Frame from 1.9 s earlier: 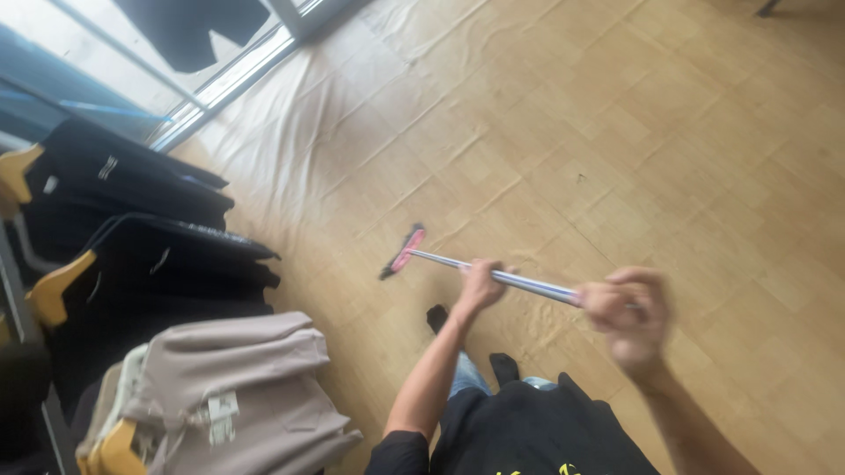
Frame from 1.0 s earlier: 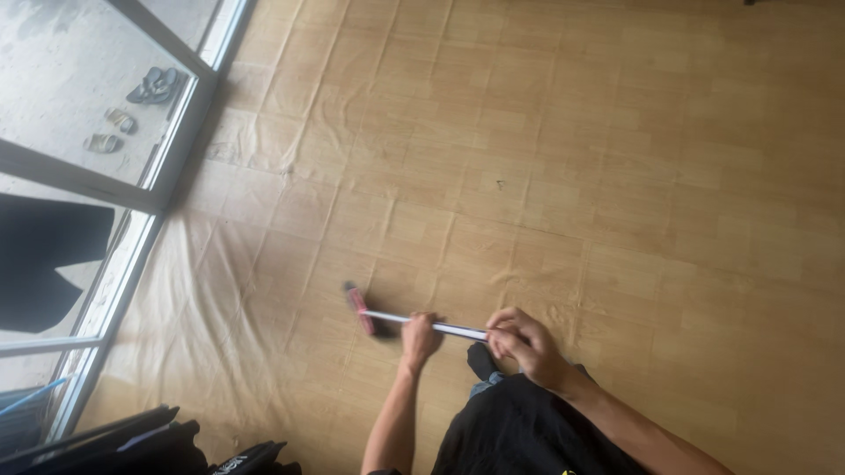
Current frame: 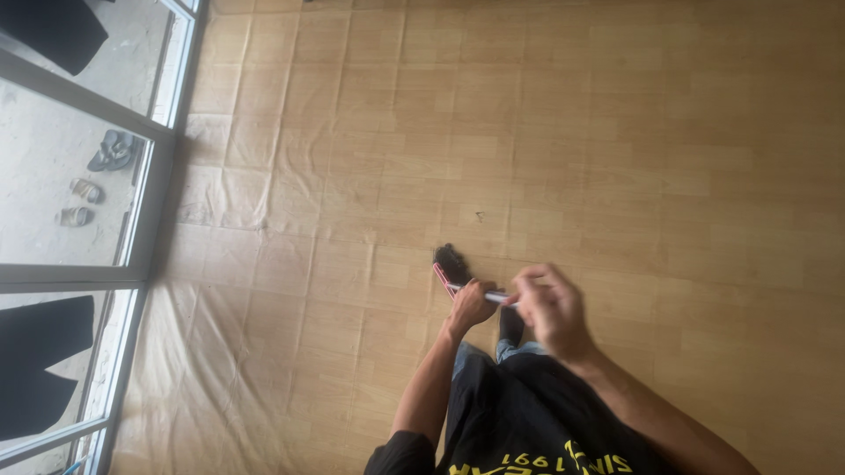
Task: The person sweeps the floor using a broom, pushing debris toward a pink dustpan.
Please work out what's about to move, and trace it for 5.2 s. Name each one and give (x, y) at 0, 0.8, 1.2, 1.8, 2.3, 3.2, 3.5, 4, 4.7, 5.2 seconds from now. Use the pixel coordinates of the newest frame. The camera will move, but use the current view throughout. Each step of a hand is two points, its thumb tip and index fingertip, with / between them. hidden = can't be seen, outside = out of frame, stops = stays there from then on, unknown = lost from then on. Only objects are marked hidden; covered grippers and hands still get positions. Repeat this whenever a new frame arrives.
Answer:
pink broom with metal handle: (462, 289) (413, 131) (361, 143) (329, 91) (624, 85) outside outside outside outside outside
left hand: (502, 300)/(499, 296) (473, 166)/(462, 177) (411, 173)/(406, 176) (378, 120)/(368, 130) (621, 160)/(625, 160) (680, 51)/(666, 53) outside (814, 24)/(789, 26) outside outside
right hand: (531, 281)/(520, 286) (398, 179)/(398, 189) (390, 93)/(383, 122) (407, 45)/(403, 64) (716, 15)/(680, 35) outside outside outside outside outside

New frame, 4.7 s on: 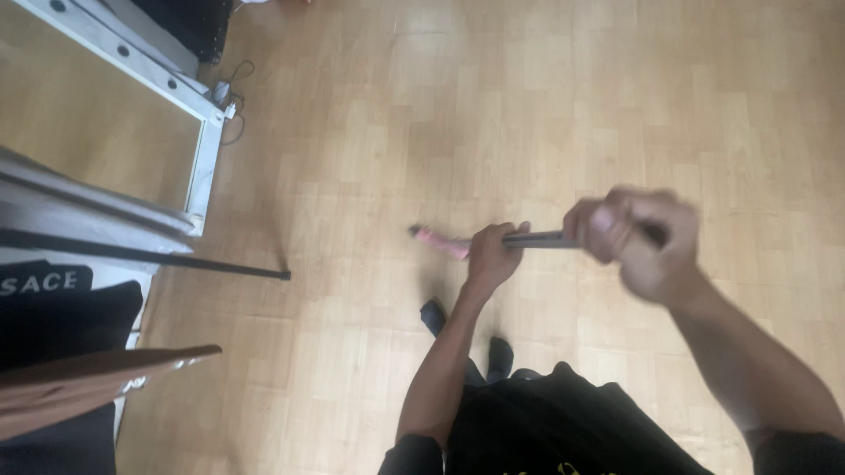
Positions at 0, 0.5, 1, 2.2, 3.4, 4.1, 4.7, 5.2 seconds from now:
pink broom with metal handle: (502, 240) (329, 290) (357, 106) outside outside outside outside outside
left hand: (529, 227)/(514, 247) (367, 274)/(364, 280) (414, 120)/(405, 139) (331, 11)/(330, 23) outside outside outside outside
right hand: (582, 224)/(578, 246) (358, 197)/(365, 219) (342, 70)/(354, 92) outside outside outside outside outside

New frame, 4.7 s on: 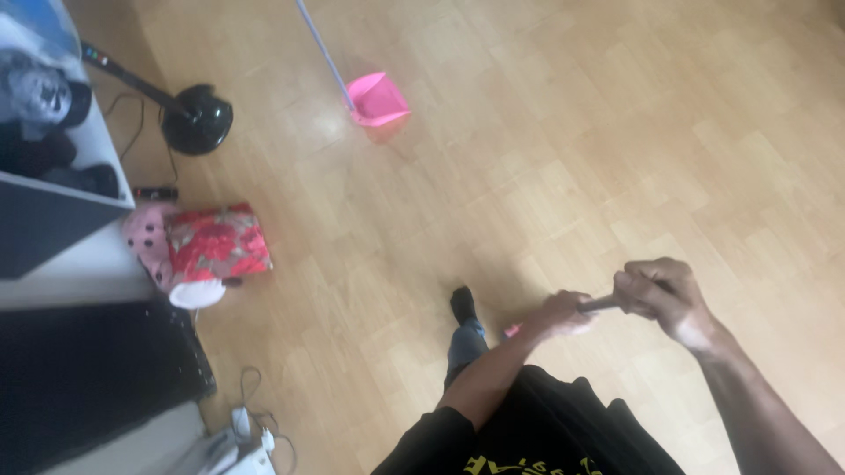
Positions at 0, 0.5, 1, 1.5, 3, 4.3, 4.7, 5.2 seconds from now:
pink broom with metal handle: (584, 307) (519, 137) (572, 243) (550, 15) outside outside outside outside
left hand: (597, 315)/(594, 314) (559, 165)/(554, 169) (614, 265)/(579, 271) (565, 79)/(564, 79) outside outside outside outside
right hand: (624, 274)/(645, 310) (615, 197)/(620, 225) (618, 169)/(615, 198) (628, 6)/(629, 40) outside outside outside outside

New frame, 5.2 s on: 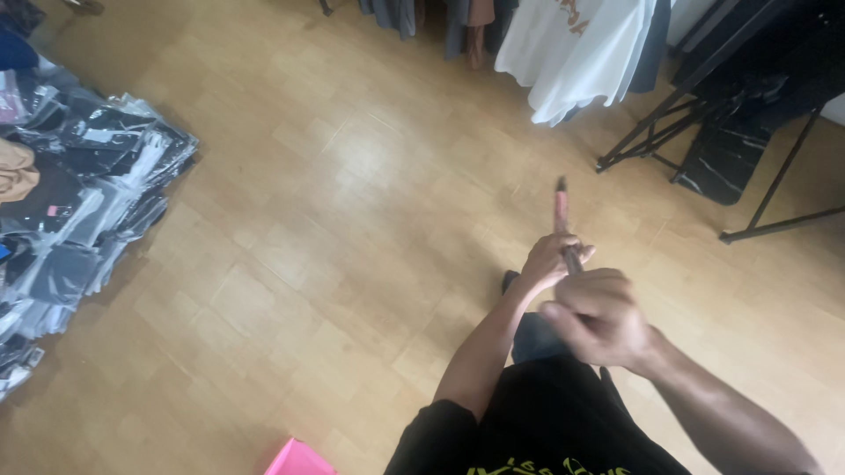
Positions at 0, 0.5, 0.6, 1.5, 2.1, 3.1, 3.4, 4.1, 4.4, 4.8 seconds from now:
pink broom with metal handle: (565, 240) (471, 191) (441, 204) (377, 101) (264, 68) (211, 28) outside (102, 54) outside (48, 31)
left hand: (588, 249)/(571, 259) (495, 205)/(491, 204) (465, 212)/(461, 214) (413, 118)/(411, 122) (308, 86)/(310, 97) (256, 53)/(259, 55) outside (157, 75)/(167, 82) outside/(76, 2) (107, 56)/(103, 57)
right hand: (550, 304)/(582, 328) (548, 115)/(555, 147) (511, 126)/(518, 151) outside/(396, 7) outside outside outside outside outside outside

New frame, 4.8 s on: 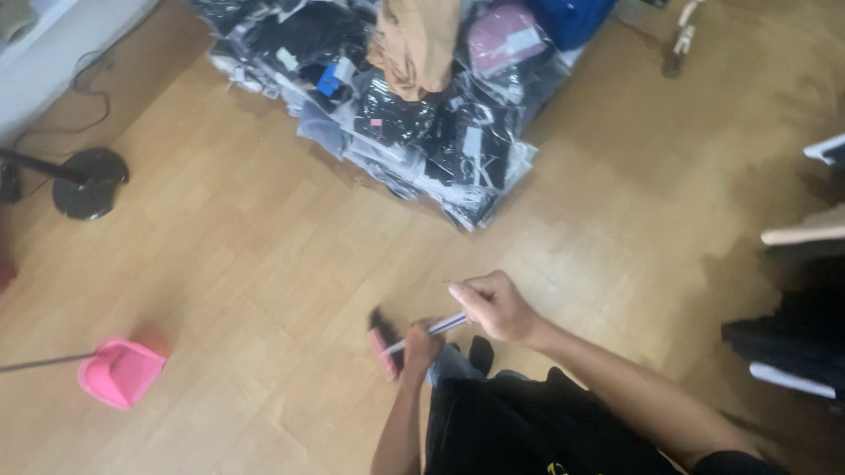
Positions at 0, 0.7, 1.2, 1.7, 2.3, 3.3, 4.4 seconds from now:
pink broom with metal handle: (412, 340) (322, 185) (246, 300) (165, 138) (110, 313) outside outside
left hand: (442, 326)/(444, 316) (365, 191)/(370, 193) (296, 286)/(300, 287) (228, 134)/(235, 150) (162, 296)/(172, 304) outside outside
right hand: (457, 288)/(476, 318) (257, 212)/(299, 230) (229, 189)/(254, 205) (110, 103)/(142, 94) (68, 200)/(100, 200) outside outside

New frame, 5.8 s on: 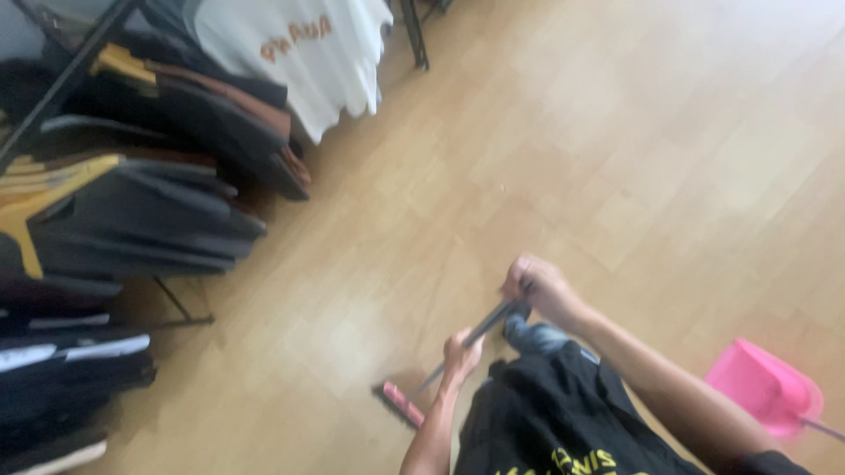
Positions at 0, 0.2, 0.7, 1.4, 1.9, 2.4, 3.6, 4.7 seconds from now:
pink broom with metal handle: (452, 359) (460, 294) (489, 131) (419, 60) (427, 54) outside outside outside
left hand: (483, 329)/(476, 340) (489, 274)/(486, 289) (525, 143)/(519, 158) (455, 88)/(454, 102) (450, 89)/(445, 98) outside outside outside
right hand: (520, 265)/(519, 279) (505, 239)/(515, 258) (566, 67)/(586, 96) (401, 10)/(404, 38) outside outside outside outside

